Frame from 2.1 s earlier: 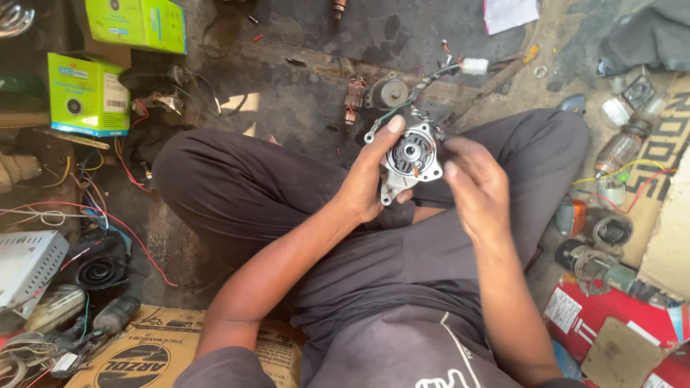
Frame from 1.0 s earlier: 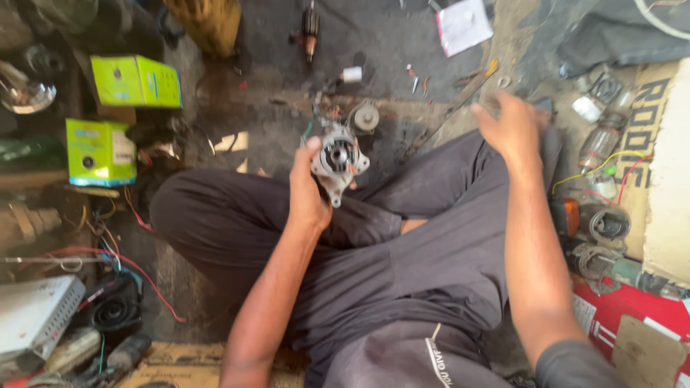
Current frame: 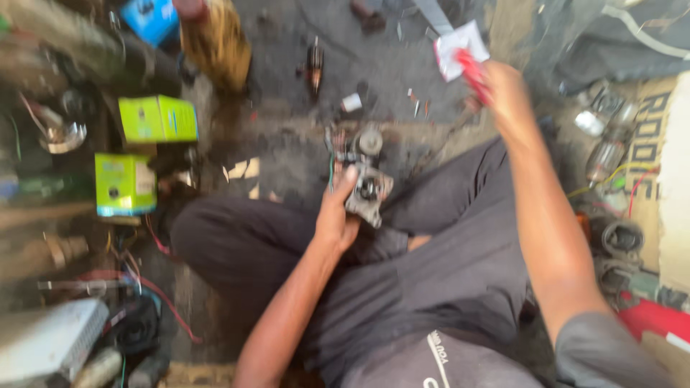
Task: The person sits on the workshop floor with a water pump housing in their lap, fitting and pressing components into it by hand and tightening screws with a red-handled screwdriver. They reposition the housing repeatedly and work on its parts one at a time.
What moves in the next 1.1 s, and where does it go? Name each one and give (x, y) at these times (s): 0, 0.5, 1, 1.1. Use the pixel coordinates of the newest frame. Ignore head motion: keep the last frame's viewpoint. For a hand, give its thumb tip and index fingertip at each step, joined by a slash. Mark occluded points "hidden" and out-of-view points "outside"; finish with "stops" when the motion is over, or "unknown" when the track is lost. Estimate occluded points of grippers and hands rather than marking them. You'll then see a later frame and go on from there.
metal pump housing with wire lead: (368, 192) (382, 184) stops
long red-handled screwdriver: (451, 41) (491, 254) (447, 277) (447, 280)
left hand: (354, 174)/(358, 166) (379, 165)/(374, 168) (378, 162)/(383, 165) (378, 164)/(383, 165)
right hand: (479, 71)/(468, 73) (535, 333)/(531, 299) (481, 335)/(481, 307) (478, 336)/(479, 308)

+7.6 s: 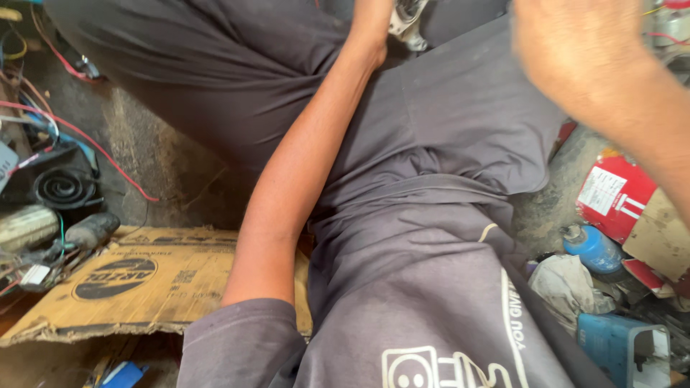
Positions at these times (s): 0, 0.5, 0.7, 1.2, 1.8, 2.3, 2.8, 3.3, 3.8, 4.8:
metal pump housing with wire lead: (406, 22) outside outside outside outside outside outside outside outside outside
right hand: (529, 17)/(536, 19) outside outside outside outside outside outside outside outside outside

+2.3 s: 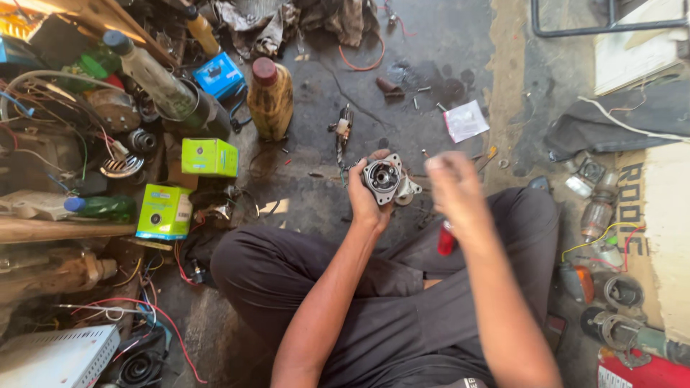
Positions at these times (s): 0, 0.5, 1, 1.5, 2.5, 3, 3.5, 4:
metal pump housing with wire lead: (385, 179) (386, 180) (392, 186) (403, 189) stops
long red-handled screwdriver: (438, 205) (560, 276) (587, 184) (623, 194) (529, 163) (539, 162) (519, 153) (525, 142)
left hand: (363, 161)/(386, 153) (363, 163)/(387, 155) (372, 168)/(394, 161) (383, 172)/(406, 166) stops
right hand: (436, 167)/(435, 165) (535, 275)/(514, 268) (569, 180)/(605, 168) (577, 197)/(561, 199) (457, 164)/(452, 164) (461, 163)/(460, 166) (445, 169)/(447, 142) (459, 161)/(462, 143)

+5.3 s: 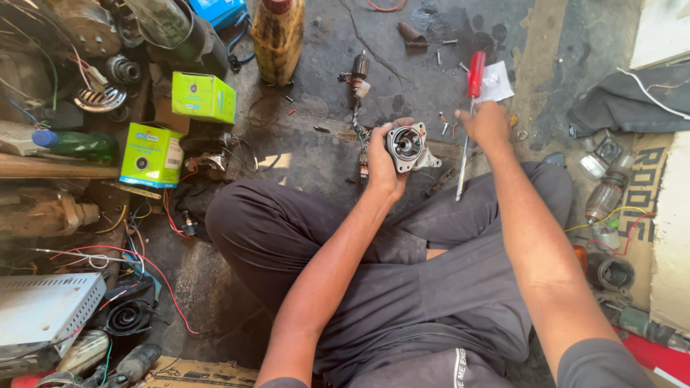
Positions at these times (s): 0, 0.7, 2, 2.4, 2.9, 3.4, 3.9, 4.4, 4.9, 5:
metal pump housing with wire lead: (408, 147) (412, 154) (410, 154) (372, 131) (355, 136) (347, 138) (354, 143) (323, 133) (338, 135) (338, 135)
small metal component with copper lead: hidden hidden (421, 143) (445, 121) (446, 121) (444, 129) (448, 122) (460, 131) (434, 148) (431, 147)
left hand: (387, 126)/(411, 120) (395, 131)/(415, 127) (394, 131)/(412, 129) (361, 109)/(373, 115) (337, 104)/(350, 110) (325, 111)/(336, 116) (334, 111)/(343, 126) (333, 111)/(292, 120) (435, 145)/(437, 137) (431, 145)/(433, 137)
right hand: (449, 105)/(470, 111) (427, 149)/(428, 138) (425, 143)/(425, 140) (440, 117)/(439, 115) (441, 124)/(444, 117) (435, 121)/(437, 117) (451, 117)/(449, 116) (459, 123)/(459, 124) (436, 147)/(433, 144) (435, 146)/(431, 144)

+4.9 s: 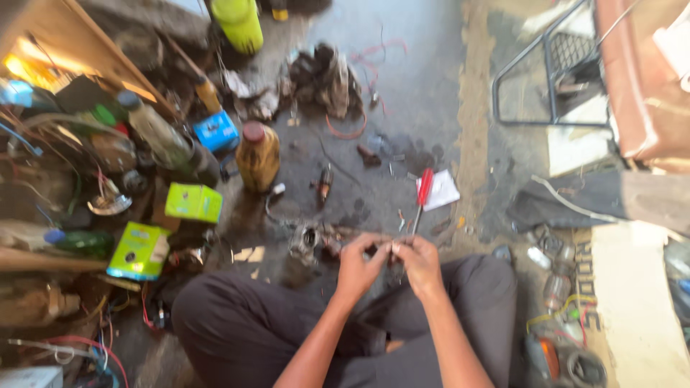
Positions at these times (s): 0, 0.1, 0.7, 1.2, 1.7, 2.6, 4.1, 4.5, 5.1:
left hand: (387, 245)/(388, 238) (385, 245)/(386, 238) (381, 239)/(381, 239) (393, 236)/(390, 233) (401, 240)/(397, 235) (403, 244)/(400, 239) (394, 240)/(391, 236) unknown
right hand: (396, 245)/(393, 243) (394, 245)/(392, 243) (387, 240)/(389, 236) (391, 238)/(394, 235) (395, 239)/(395, 238) (397, 238)/(398, 233) (380, 218)/(382, 215) (384, 225)/(387, 223) (404, 251)/(404, 250)

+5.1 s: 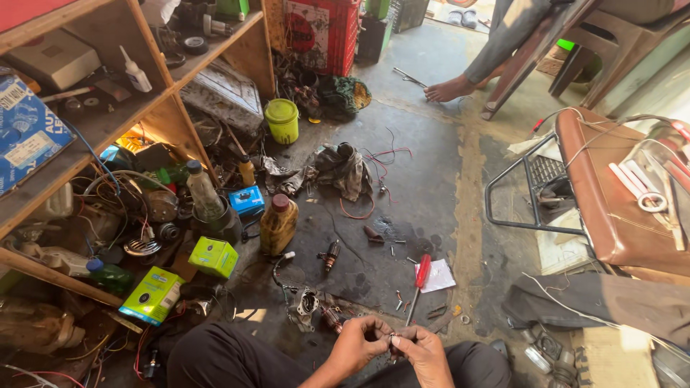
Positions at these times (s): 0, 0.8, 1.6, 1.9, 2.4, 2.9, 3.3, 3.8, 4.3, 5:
right hand: (397, 338)/(398, 337) (391, 329)/(390, 328) (397, 335)/(397, 335) (399, 338)/(399, 338) (400, 339)/(401, 339) (402, 347)/(409, 349) (401, 346)/(407, 347) (400, 347)/(404, 343) (400, 350)/(402, 341) (414, 343)/(405, 345)

